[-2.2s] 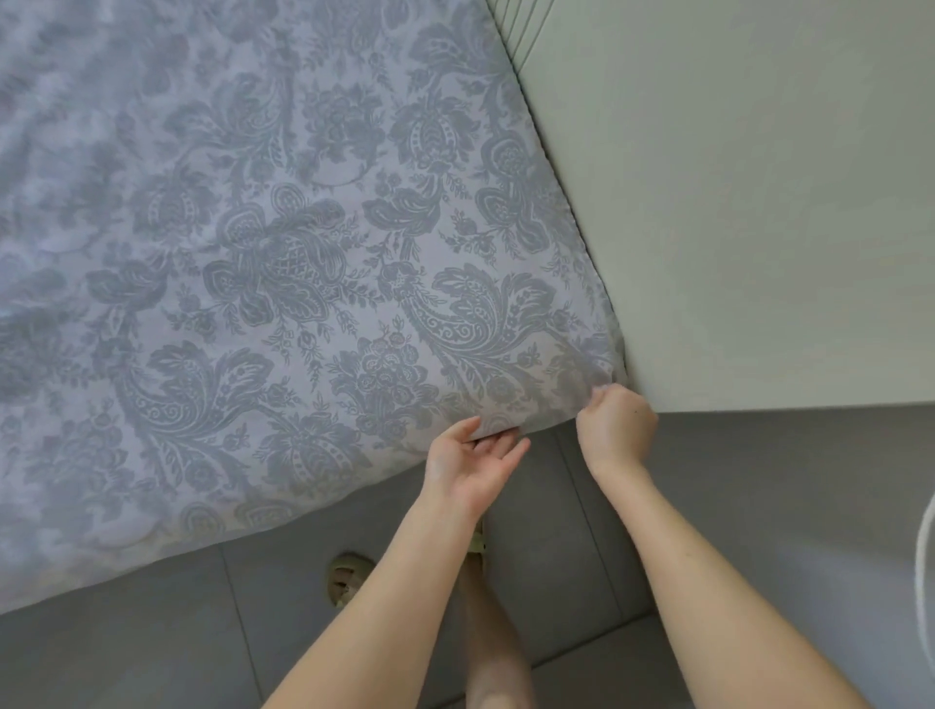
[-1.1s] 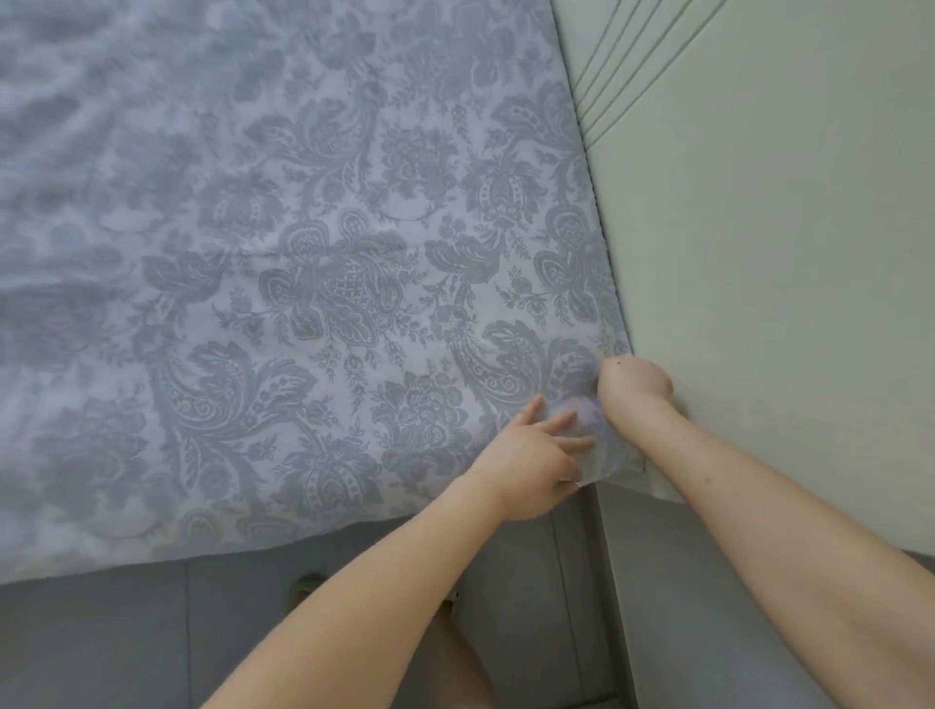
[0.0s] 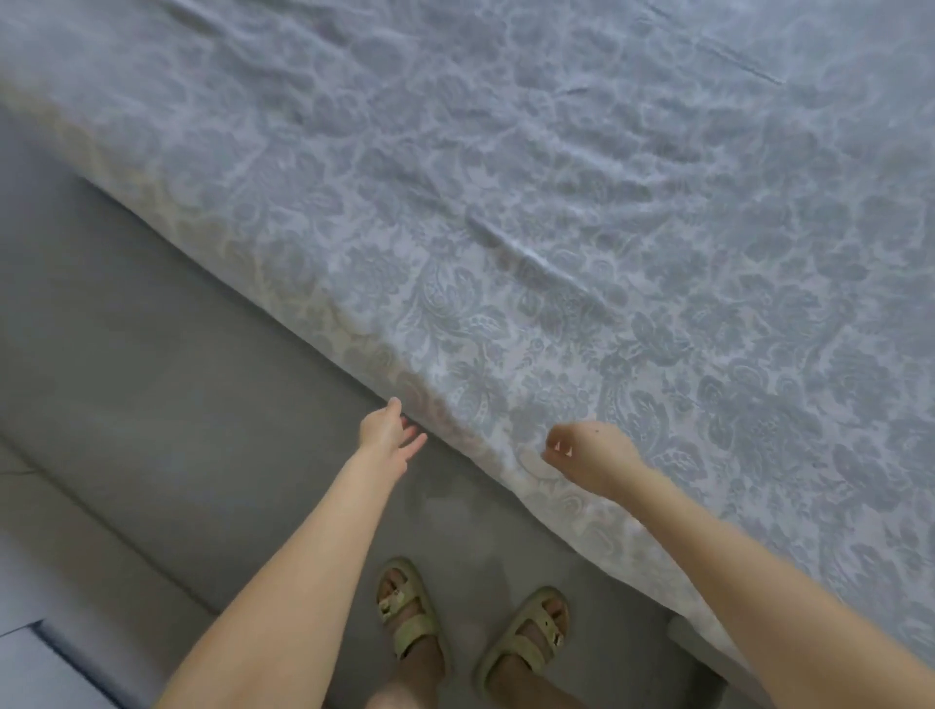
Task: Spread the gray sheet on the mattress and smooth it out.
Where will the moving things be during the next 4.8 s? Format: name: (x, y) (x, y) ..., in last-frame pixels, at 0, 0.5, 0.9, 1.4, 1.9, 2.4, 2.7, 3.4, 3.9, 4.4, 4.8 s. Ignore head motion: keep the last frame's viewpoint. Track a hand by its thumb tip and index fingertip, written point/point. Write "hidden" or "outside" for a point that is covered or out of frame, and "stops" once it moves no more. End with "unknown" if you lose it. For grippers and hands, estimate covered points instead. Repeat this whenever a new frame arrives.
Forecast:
gray floral bed sheet: (584, 234) (489, 226) (479, 201) (383, 150) (306, 150) (211, 46) outside outside outside outside (235, 10)
left hand: (399, 400)/(404, 407) (373, 373)/(381, 379) (364, 387)/(367, 397) (312, 347)/(329, 343) (293, 348)/(319, 346) (119, 287)/(135, 276) (7, 176)/(8, 165) (31, 148)/(38, 139) (49, 154)/(47, 151) (56, 175)/(43, 168) (68, 168)/(80, 186)
right hand: (542, 441)/(547, 437) (470, 326)/(496, 291) (406, 379)/(415, 380) (276, 271)/(261, 264) (285, 316)/(293, 307) (170, 243)/(164, 226) (86, 169)/(112, 175) outside (26, 105)/(37, 111) outside (61, 135)/(80, 136)

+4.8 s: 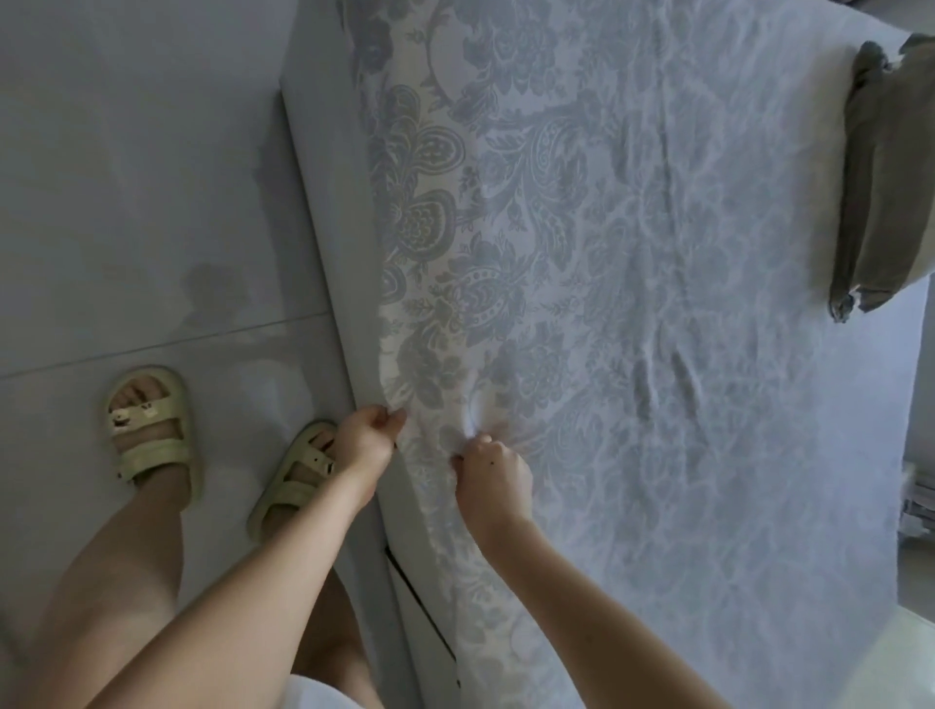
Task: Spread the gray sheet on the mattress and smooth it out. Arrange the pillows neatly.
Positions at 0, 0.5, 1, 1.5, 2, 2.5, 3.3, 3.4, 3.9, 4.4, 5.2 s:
gray floral bed sheet: (657, 351) (658, 356) (633, 286) (612, 241) (621, 249) (617, 256) (703, 404) stops
left hand: (406, 407)/(398, 430) (389, 401)/(382, 421) (406, 425)/(415, 424) (408, 397)/(462, 405) (395, 456)/(440, 468) (416, 465)/(462, 474) (460, 385)/(452, 404) (487, 385)/(472, 409) outside/(850, 114) unknown
right hand: (463, 449)/(472, 444) (446, 451)/(460, 463) (410, 411)/(417, 415) (391, 406)/(443, 373) (366, 396)/(424, 367) (383, 420)/(435, 385) (537, 461)/(561, 434) (507, 494)/(527, 459) (862, 403)/(790, 410) outside outside

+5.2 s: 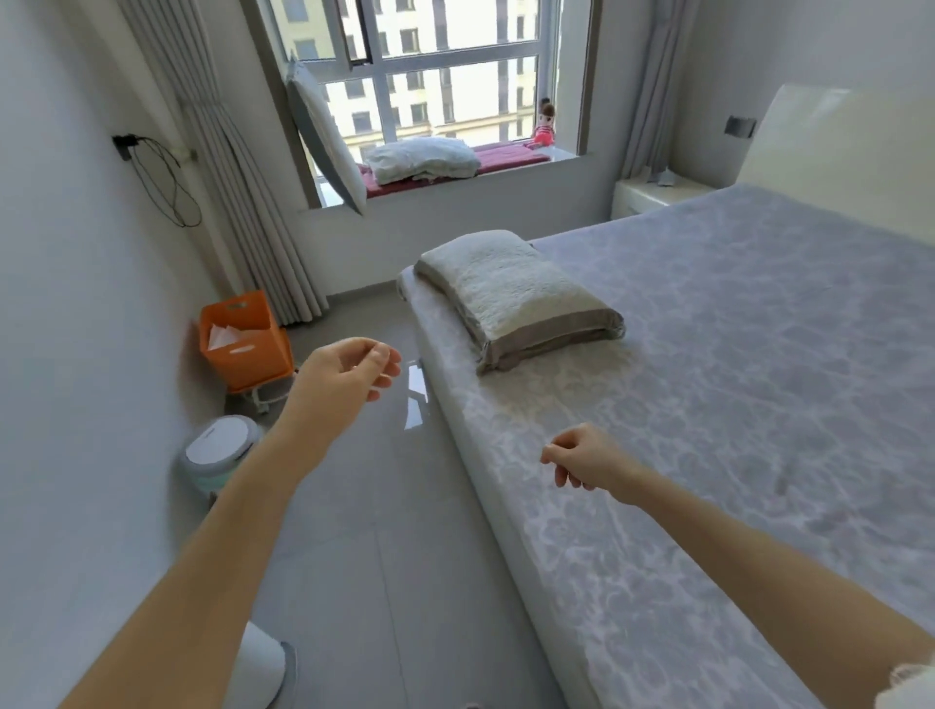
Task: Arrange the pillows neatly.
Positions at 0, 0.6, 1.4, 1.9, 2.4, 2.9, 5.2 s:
white floral pillow with gray ruffle: (514, 288) (514, 288) (514, 288) (495, 293) (489, 284) (462, 242) (639, 201)
left hand: (383, 347)/(402, 358) (412, 219)/(415, 231) (471, 241)/(457, 253) (455, 250)/(456, 267) unknown
right hand: (549, 453)/(548, 470) (493, 301)/(489, 313) (517, 256)/(542, 251) (523, 261)/(555, 262) (500, 236)/(514, 230) (481, 177)/(491, 180) (648, 118)/(651, 124)

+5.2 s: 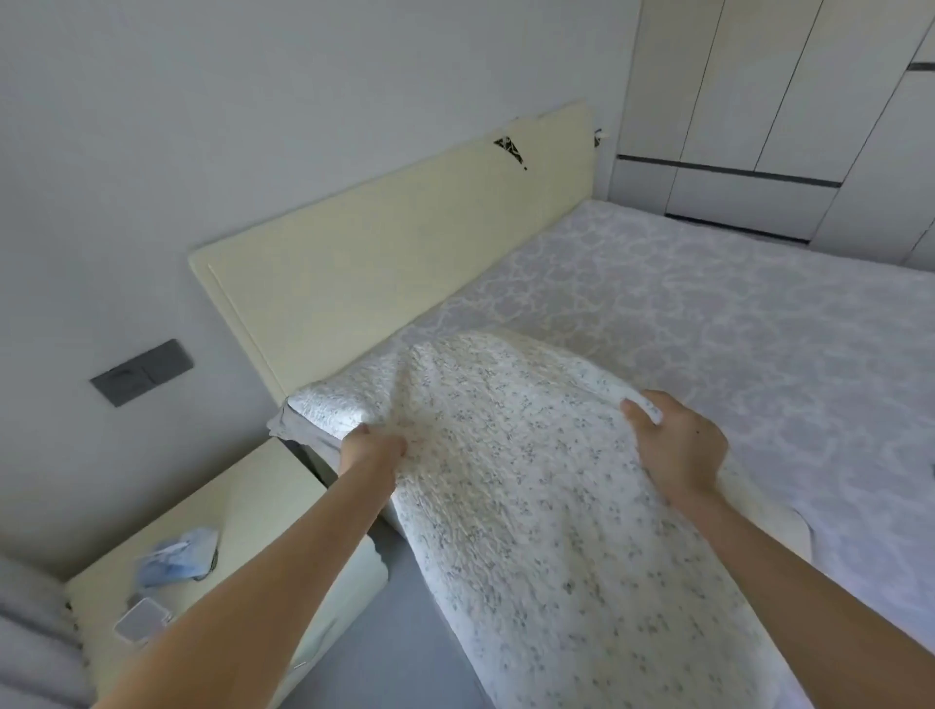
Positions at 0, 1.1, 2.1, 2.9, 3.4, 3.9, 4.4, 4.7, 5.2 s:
white floral pillow with gray ruffle: (555, 519) (541, 400) (551, 394) (607, 280) stops
left hand: (400, 441)/(383, 429) (496, 254)/(493, 244) (528, 276)/(519, 276) (531, 295)/(527, 284) (557, 297)/(554, 306) (690, 350)/(688, 361) outside outside outside
right hand: (628, 399)/(640, 394) (586, 316)/(589, 322) (594, 297)/(605, 292) (577, 304)/(587, 298) (611, 325)/(609, 332) (772, 479)/(762, 502) outside outside outside

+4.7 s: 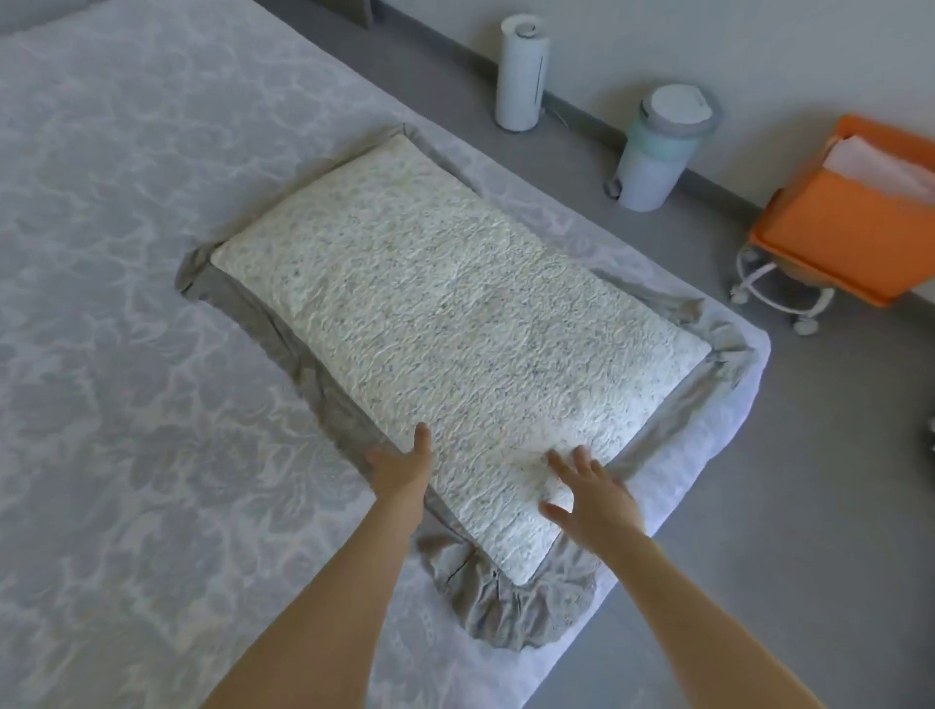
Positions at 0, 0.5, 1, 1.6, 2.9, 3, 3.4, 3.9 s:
white floral pillow with gray ruffle: (460, 344) (456, 355) (397, 482) (373, 570) hidden outside outside outside
left hand: (421, 421)/(371, 451) (426, 392)/(371, 383) (274, 499)/(222, 509) (167, 477)/(132, 489) unknown
right hand: (538, 500)/(549, 442) (586, 424)/(584, 413) (460, 446)/(507, 400) (409, 445)/(473, 384) unknown

